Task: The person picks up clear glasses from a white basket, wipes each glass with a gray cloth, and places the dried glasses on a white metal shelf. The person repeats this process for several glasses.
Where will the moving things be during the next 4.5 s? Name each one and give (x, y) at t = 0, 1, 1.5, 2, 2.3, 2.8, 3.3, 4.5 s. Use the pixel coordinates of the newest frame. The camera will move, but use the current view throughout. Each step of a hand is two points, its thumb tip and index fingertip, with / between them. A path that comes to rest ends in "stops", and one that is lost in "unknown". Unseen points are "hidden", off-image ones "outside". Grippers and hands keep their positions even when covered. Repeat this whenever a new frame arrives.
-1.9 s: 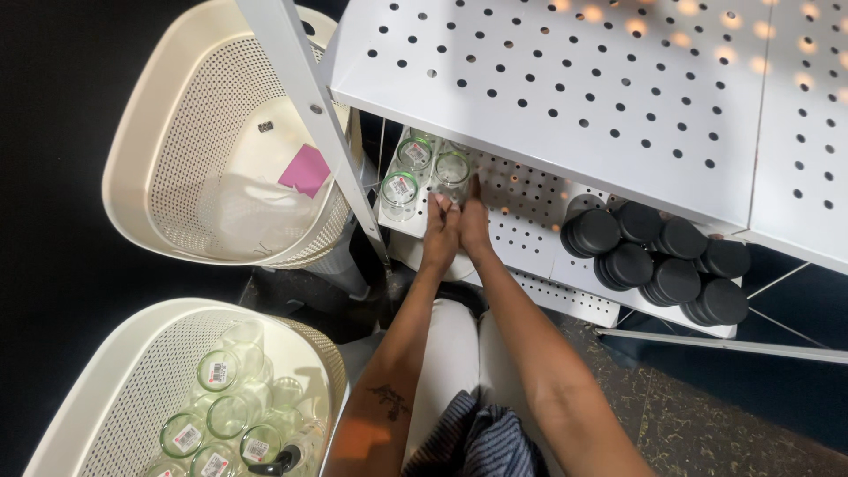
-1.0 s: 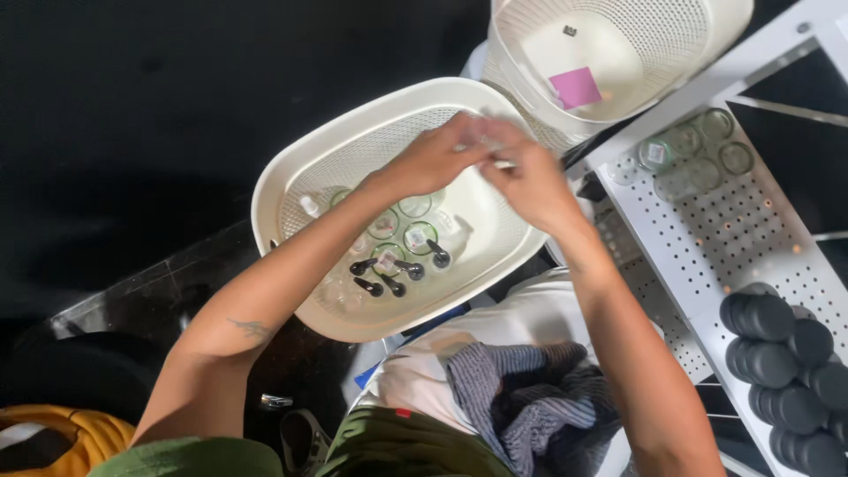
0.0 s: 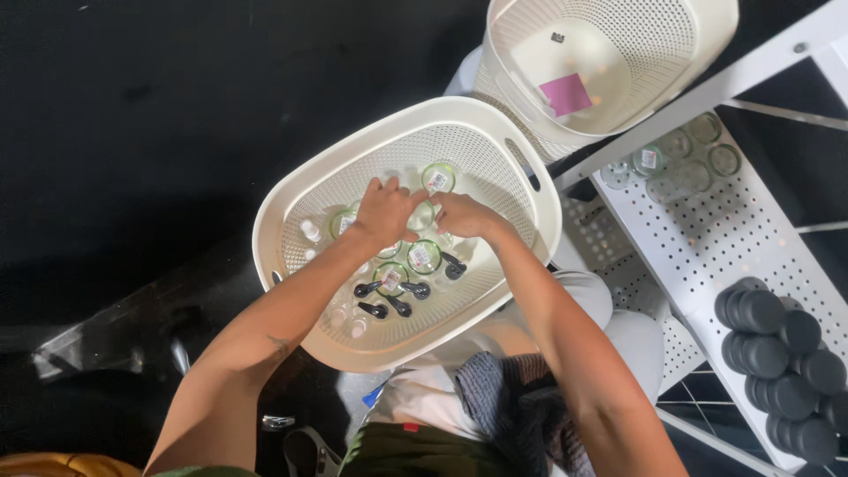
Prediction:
clear drinking glass: (420, 215) (575, 373) (591, 374) (598, 376) (620, 405) outside (609, 431) (618, 401)
gray striped cloth: (523, 411) (523, 411) (523, 411) (646, 454) (546, 425) (541, 470) (500, 421) (496, 405)
left hand: (415, 244)/(428, 199) (572, 334)/(593, 357) (595, 340)/(606, 366) (596, 343)/(603, 366) (641, 401)/(634, 407) outside/(715, 469) (658, 454)/(625, 429) (693, 403)/(671, 391)
right hand: (443, 229)/(435, 208) outside/(599, 439) outside/(676, 439) outside (587, 474)/(609, 462) outside/(638, 456) outside/(562, 436) (562, 427)/(577, 397)

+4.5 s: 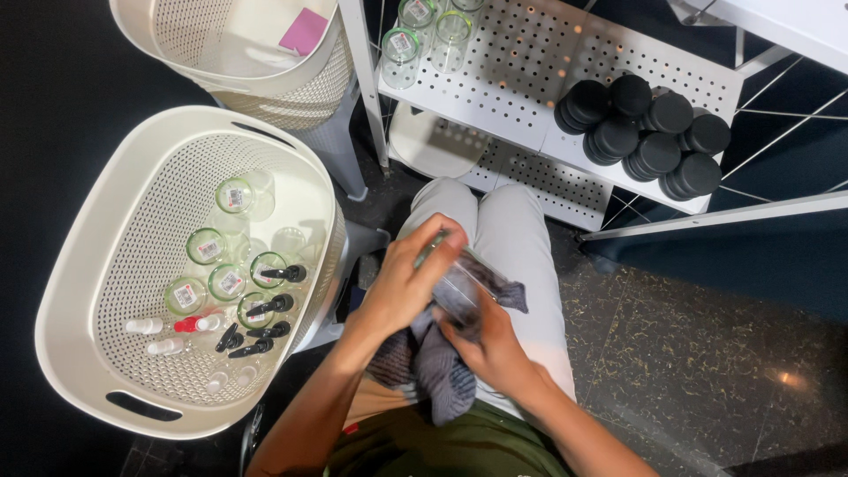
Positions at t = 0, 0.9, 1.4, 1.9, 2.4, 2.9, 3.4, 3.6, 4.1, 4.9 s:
clear drinking glass: (454, 282) (440, 281) (457, 294) (448, 260) (438, 260) (459, 270) (462, 266) (461, 265) (479, 288) (433, 249)
gray striped cloth: (444, 338) (432, 332) (481, 325) (463, 290) (470, 265) (455, 291) (455, 297) (452, 303) (452, 305) (460, 316)
left hand: (465, 250)/(463, 249) (438, 253)/(440, 258) (475, 352)/(481, 292) (452, 280)/(458, 237) (403, 245)/(433, 216) (468, 264)/(441, 217) (513, 296)/(454, 252) (470, 279)/(454, 232) (532, 325)/(468, 290) (453, 286)/(420, 245)
right hand: (441, 333)/(442, 298) (455, 337)/(445, 310) (487, 341)/(502, 293) (437, 326)/(476, 275) (456, 305)/(498, 250) (495, 269)/(487, 237) (507, 273)/(476, 248) (515, 280)/(491, 275) (511, 269)/(476, 255) (468, 335)/(472, 304)

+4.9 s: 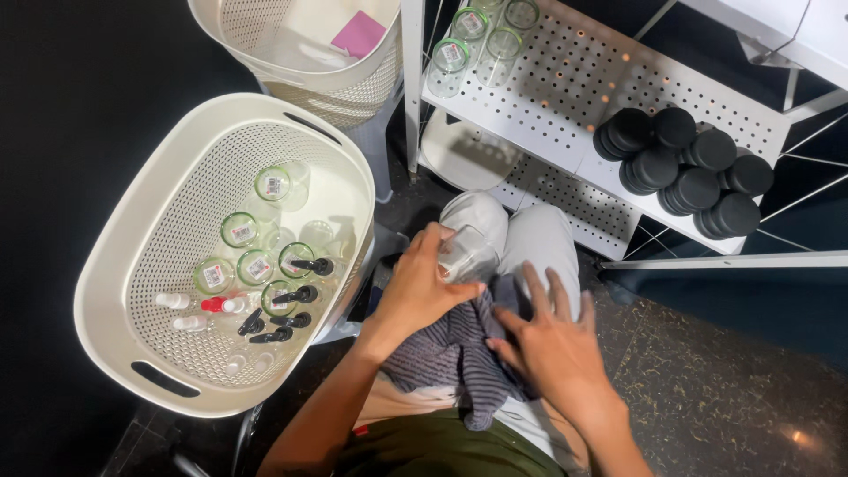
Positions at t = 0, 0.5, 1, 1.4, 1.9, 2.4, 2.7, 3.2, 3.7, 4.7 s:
clear drinking glass: (465, 256) (484, 148) (486, 92) (481, 87) stops
clear glass with sticker: (281, 186) (281, 186) (281, 186) (281, 186) (281, 186) (281, 186) (281, 186) (271, 186) (299, 161) (453, 281)
gray striped cloth: (457, 347) (457, 347) (457, 347) (457, 347) (457, 347) (457, 347) (457, 347) (457, 347) (457, 347) (546, 326)
left hand: (482, 295)/(453, 250) (502, 187)/(466, 126) (480, 117)/(464, 91) (479, 113)/(459, 90) (482, 107)/(459, 92) (412, 144)/(380, 102) (256, 188)/(249, 164) (276, 185)/(264, 187) (262, 181)/(294, 173) (436, 269)/(453, 261)
right hand: (490, 346)/(497, 315) (467, 192)/(498, 147) (473, 119)/(497, 86) (483, 93)/(494, 85) (472, 112)/(499, 76) (395, 137)/(399, 103) (281, 186)/(252, 150) (289, 213)/(254, 183) (309, 197)/(267, 183) (616, 309)/(645, 302)

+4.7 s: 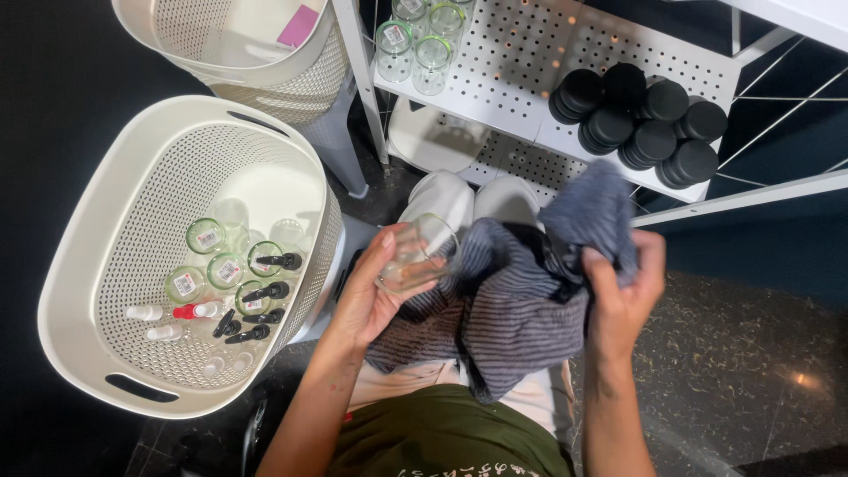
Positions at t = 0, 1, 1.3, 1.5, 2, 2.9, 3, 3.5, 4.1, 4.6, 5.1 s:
clear glass with sticker: (417, 256) (470, 297) (445, 296) (458, 275) (448, 276) (447, 242) (433, 251) (431, 240) (445, 240) (450, 272) (438, 263)
gray striped cloth: (523, 291) (483, 346) (440, 326) (447, 335) (439, 339) (464, 272) (443, 266) (457, 271) (458, 279) (450, 294) (442, 326)
left hand: (394, 244)/(414, 235) (471, 302)/(479, 277) (449, 263)/(453, 286) (459, 255)/(449, 258) (434, 244)/(449, 248) (452, 247)/(451, 202) (425, 243)/(426, 220) (391, 232)/(417, 197) (405, 247)/(434, 223) (501, 301)/(441, 255) (484, 292)/(426, 267)
right hand: (575, 260)/(602, 249) (470, 356)/(453, 312) (458, 322)/(443, 317) (453, 332)/(436, 287) (432, 325)/(432, 292) (505, 267)/(505, 228) (437, 305)/(452, 260) (449, 285)/(483, 241) (471, 278)/(486, 257) (483, 279)/(494, 244) (490, 260)/(457, 277)

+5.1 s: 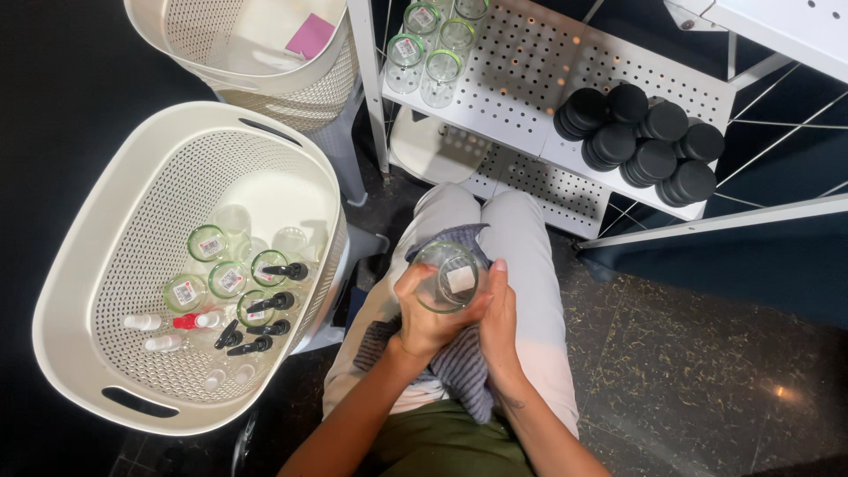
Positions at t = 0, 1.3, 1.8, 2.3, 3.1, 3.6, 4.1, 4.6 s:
clear glass with sticker: (448, 276) (481, 131) (476, 103) (490, 72) (502, 38) stops
gray striped cloth: (444, 338) (479, 332) stops
left hand: (493, 306)/(436, 280) (487, 155)/(459, 120) (489, 124)/(458, 100) (502, 92)/(470, 73) (517, 57)/(483, 34) (518, 69)/(514, 82) (310, 109)/(271, 42) (280, 304)/(260, 253)
right hand: (499, 274)/(464, 290) (476, 149)/(491, 115) (469, 120)/(490, 98) (514, 71)/(496, 80) (507, 52)/(520, 34) (480, 62)/(494, 42) (288, 132)/(262, 68) (276, 268)/(293, 271)

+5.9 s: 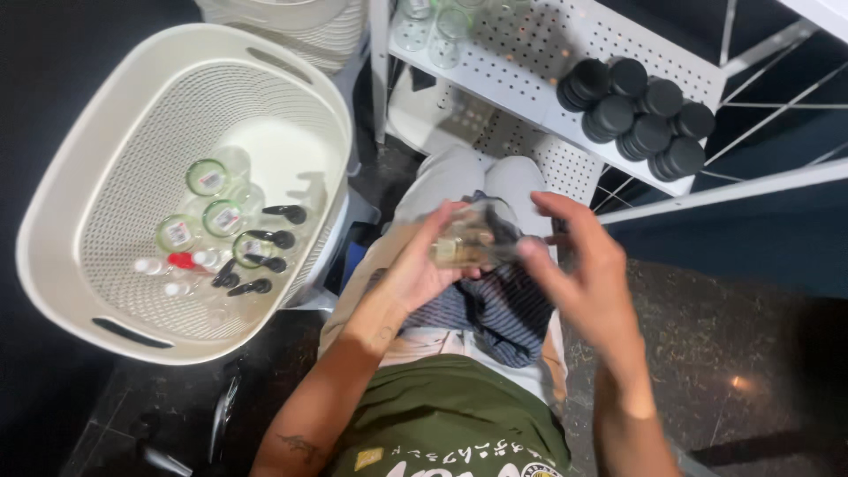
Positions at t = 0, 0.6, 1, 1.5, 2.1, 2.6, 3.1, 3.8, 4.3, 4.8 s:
clear glass with sticker: (466, 240) (458, 236) (485, 216) (535, 265) (542, 267) (550, 264) (508, 242) (484, 247) (495, 233) (488, 234)
gray striped cloth: (484, 298) (484, 298) (577, 254) (477, 299) (445, 303) (467, 309) (426, 294) (434, 304) (445, 299) (439, 307)
left hand: (448, 212)/(476, 219) (443, 209)/(465, 225) (465, 195)/(485, 208) (551, 238)/(540, 250) (563, 250)/(559, 262) (572, 255)/(569, 241) (530, 221)/(519, 227) (488, 217)/(486, 233) (494, 214)/(495, 221) (501, 225)/(493, 227)
right hand: (514, 254)/(525, 207) (540, 243)/(550, 230) (648, 242)/(675, 233) (505, 327)/(516, 311) (517, 323)/(514, 306) (530, 312)/(530, 260) (494, 295)/(495, 284) (470, 283)/(486, 268) (489, 286)/(494, 238) (488, 289)/(484, 252)

